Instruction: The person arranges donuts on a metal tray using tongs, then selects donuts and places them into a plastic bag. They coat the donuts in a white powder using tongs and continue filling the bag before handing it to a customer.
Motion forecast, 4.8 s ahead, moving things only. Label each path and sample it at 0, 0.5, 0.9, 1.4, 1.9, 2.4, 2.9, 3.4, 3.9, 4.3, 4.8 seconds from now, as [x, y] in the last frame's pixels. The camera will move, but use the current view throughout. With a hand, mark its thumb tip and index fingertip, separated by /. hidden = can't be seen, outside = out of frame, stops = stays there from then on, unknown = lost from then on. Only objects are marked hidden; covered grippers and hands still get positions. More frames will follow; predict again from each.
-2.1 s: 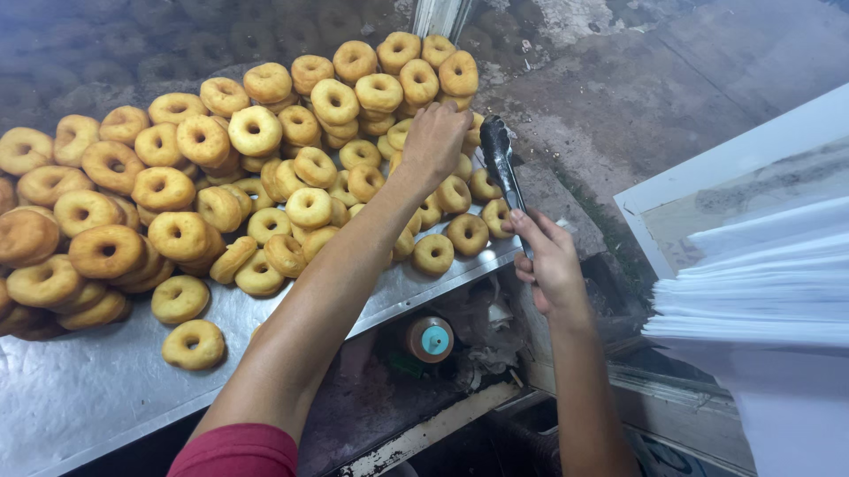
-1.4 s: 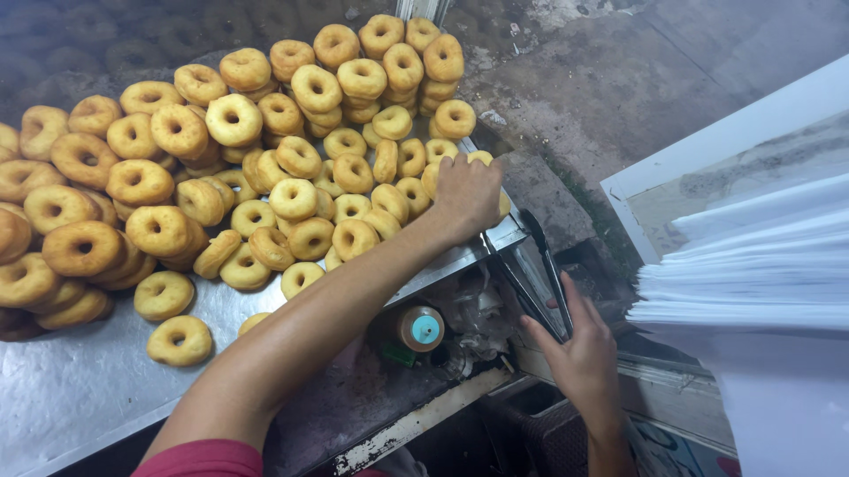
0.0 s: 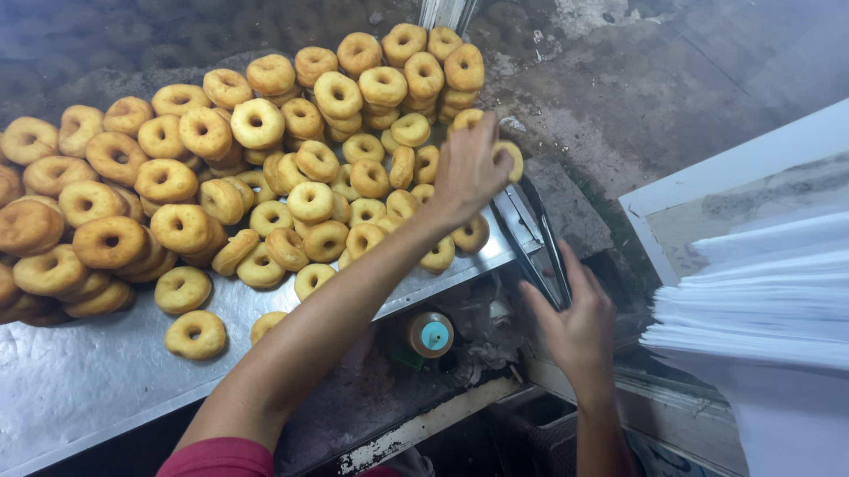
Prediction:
black-tipped metal tongs: [533, 245] [533, 233] [529, 235] [513, 225] [552, 283] [550, 283] [543, 295] [540, 294] [535, 297] stops
pale yellow ring donut: [468, 123] [484, 110] stops
left hand: [497, 149]/[494, 134] [474, 124]/[468, 108] [422, 121]/[419, 121] [429, 137]/[412, 116] [462, 152]/[450, 136] [412, 138]/[398, 132] [416, 124]/[405, 122] [418, 126]/[415, 127] [438, 137]/[440, 142] [402, 128]/[391, 135] [387, 140]/[377, 129]
right hand: [521, 284]/[561, 238] [522, 273]/[561, 229] [518, 275]/[554, 223] [510, 272]/[544, 218] [542, 323]/[587, 276] [539, 329]/[583, 279] [538, 338]/[582, 288] [536, 343]/[581, 290] [532, 344]/[578, 291] [531, 346]/[578, 290] [530, 351]/[578, 293]

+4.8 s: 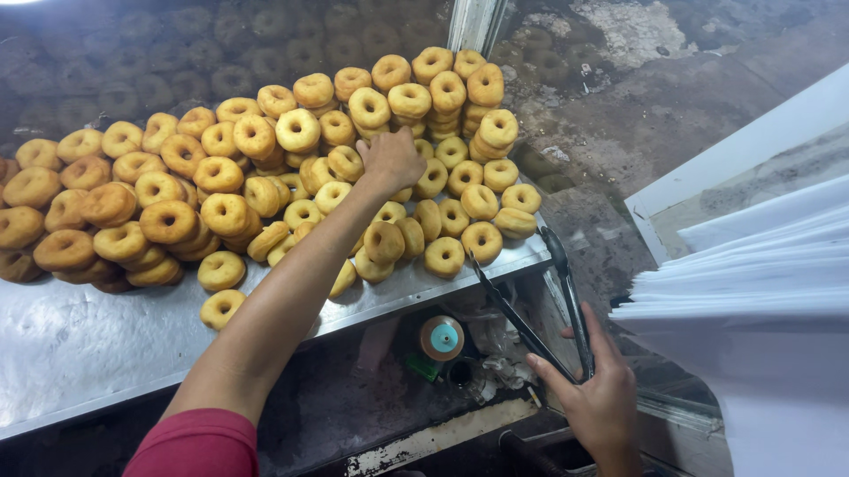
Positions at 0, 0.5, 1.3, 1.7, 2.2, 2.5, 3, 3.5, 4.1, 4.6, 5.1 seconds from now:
black-tipped metal tongs: [541, 307] [544, 322] [530, 322] [537, 328] [523, 305] [521, 302] [487, 314] [492, 328] [474, 230] [478, 213] [543, 309]
golden ring donut: [482, 241] [482, 241] [482, 241] [482, 241] [482, 241] [482, 241] [452, 245] [460, 258] [455, 162] [456, 133] hidden
left hand: [415, 156]/[408, 146] [408, 140]/[408, 138] [382, 162]/[373, 142] [398, 165]/[399, 152] [480, 232]/[479, 228] [477, 232]/[482, 230] [440, 240]/[441, 242] [456, 258]/[449, 238] [452, 146]/[435, 140] [450, 147]/[442, 122] [470, 157]/[469, 127]
right hand: [533, 358]/[587, 306] [537, 370]/[589, 315] [526, 370]/[575, 312] [534, 377]/[580, 320] [521, 351]/[558, 301] [520, 345]/[555, 295] [481, 370]/[520, 305] [491, 366]/[522, 313] [464, 268]/[501, 227] [465, 249]/[515, 213] [531, 349]/[582, 311]

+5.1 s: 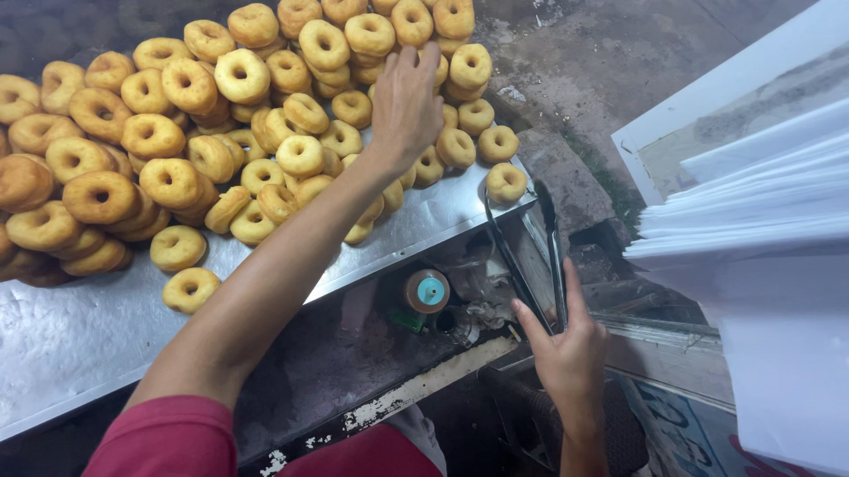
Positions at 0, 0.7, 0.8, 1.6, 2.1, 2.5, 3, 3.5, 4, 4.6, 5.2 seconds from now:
black-tipped metal tongs: [528, 258] [484, 134] [487, 134] [490, 215] [508, 222] [512, 220] [513, 215] [512, 217] [438, 166] [463, 173] [477, 230]
pale yellow ring donut: [505, 183] [465, 51] [463, 47] stops
yellow ring donut: hidden hidden hidden hidden [490, 128] [498, 133] [494, 133] [494, 133] [410, 84] [387, 68] [374, 65]
left hand: [437, 99]/[434, 63] [470, 67]/[454, 35] [463, 60]/[451, 28] [451, 136]/[439, 129] [487, 115]/[474, 111] [493, 124]/[480, 119] [397, 94]/[394, 84] [481, 112]/[470, 110] [406, 73]/[383, 70] [384, 91]/[369, 71] [344, 82]/[352, 72]
right hand: [518, 300]/[567, 257] [468, 172]/[520, 123] [471, 173]/[524, 124] [485, 256]/[515, 210] [499, 256]/[549, 209] [506, 253]/[546, 210] [508, 254]/[548, 212] [509, 254]/[548, 213] [437, 209]/[473, 163] [465, 225]/[503, 177] [478, 272]/[512, 220]

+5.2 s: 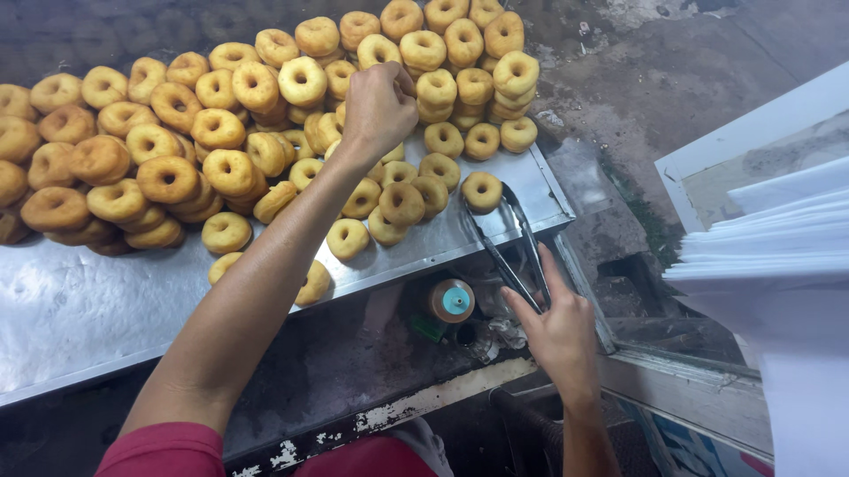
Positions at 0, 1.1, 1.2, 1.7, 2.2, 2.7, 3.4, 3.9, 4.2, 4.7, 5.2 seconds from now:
black-tipped metal tongs: [509, 249] [490, 229] [499, 254] [462, 259] [483, 241] [494, 232] [483, 205] [443, 183] [423, 172] [434, 167] [449, 164]
pale yellow ring donut: hidden hidden hidden hidden [444, 162] [461, 170] [454, 136] [399, 87] [397, 85] [399, 82] [400, 90]
left hand: [398, 97]/[406, 89] [394, 125]/[393, 107] [394, 125]/[395, 108] [418, 193]/[430, 175] [432, 150]/[428, 144] [452, 150]/[453, 146] [454, 129]/[445, 116] [393, 81]/[383, 66] [399, 71]/[382, 60] [400, 86]/[387, 63] [403, 89]/[386, 66]
right hand: [507, 290]/[544, 244] [490, 278]/[527, 221] [505, 307]/[540, 247] [477, 307]/[500, 248] [488, 288]/[517, 227] [495, 273]/[520, 214] [480, 247]/[509, 195] [442, 223]/[476, 170] [423, 213]/[454, 153] [436, 212]/[471, 152] [451, 213]/[489, 156]

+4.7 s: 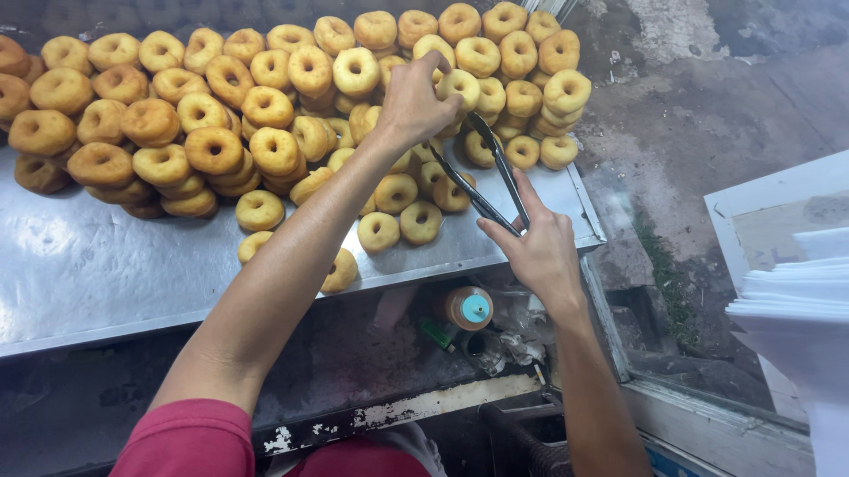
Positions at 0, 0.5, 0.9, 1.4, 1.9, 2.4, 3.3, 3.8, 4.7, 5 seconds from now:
black-tipped metal tongs: [483, 179] [498, 178] [513, 249] [501, 250] [540, 145] [546, 136] [552, 163] [571, 187] [580, 193] [469, 233]
pale yellow ring donut: [458, 91] [456, 99] [459, 101] [449, 104] [457, 101] hidden hidden hidden hidden [437, 102]
golden ring donut: [454, 191] [454, 191] [454, 191] [459, 199] [510, 90] [519, 85] [531, 83] [540, 80] [523, 88] [523, 88]
left hand: [455, 95]/[445, 71] [457, 98]/[443, 73] [410, 80]/[414, 62] [447, 134]/[443, 102] [449, 124]/[447, 96] [472, 122]/[486, 91] [511, 79]/[509, 60] [538, 83]/[537, 56] [537, 60]/[534, 35] [363, 118]/[359, 121]
right hand: [480, 223]/[521, 168] [495, 226]/[537, 175] [517, 302]/[549, 241] [508, 298]/[534, 244] [529, 188]/[581, 142] [535, 180]/[582, 131] [545, 207]/[582, 158] [562, 226]/[611, 181] [574, 239]/[614, 190] [478, 284]/[497, 216]

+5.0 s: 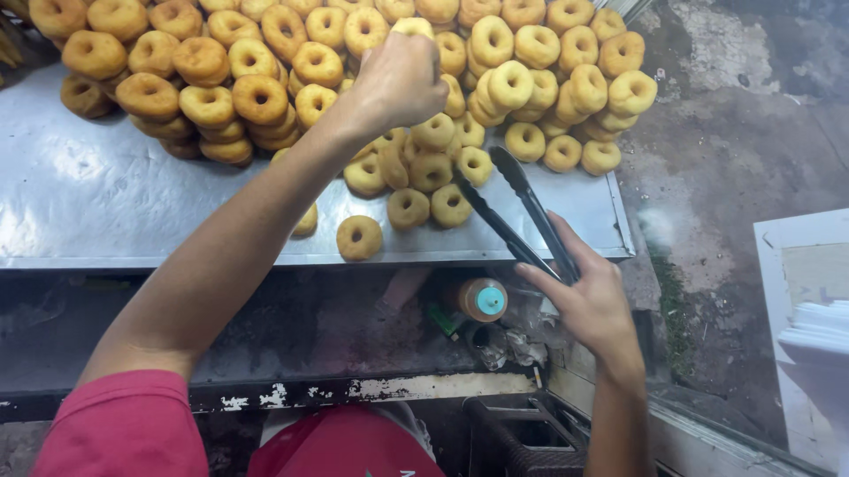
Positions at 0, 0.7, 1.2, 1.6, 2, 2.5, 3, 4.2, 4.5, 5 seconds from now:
black-tipped metal tongs: [517, 215] [523, 204] [465, 136] [478, 91] [467, 78] [495, 193] [541, 224] [495, 193] [453, 131] [550, 233]
left hand: [431, 82]/[425, 85] [424, 83]/[425, 75] [415, 103]/[415, 100] [418, 59]/[420, 42] [433, 39]/[444, 6] [420, 56]/[425, 45] [453, 128]/[464, 113] [431, 82]/[434, 68] [411, 77]/[402, 73] [449, 94]/[451, 94]
right hand: [516, 266]/[549, 204] [514, 253]/[556, 203] [475, 185]/[496, 125] [489, 151]/[500, 89] [488, 131]/[483, 71] [489, 249]/[534, 197] [524, 260]/[573, 217] [483, 240]/[532, 182] [439, 170]/[478, 118] [531, 280]/[593, 238]

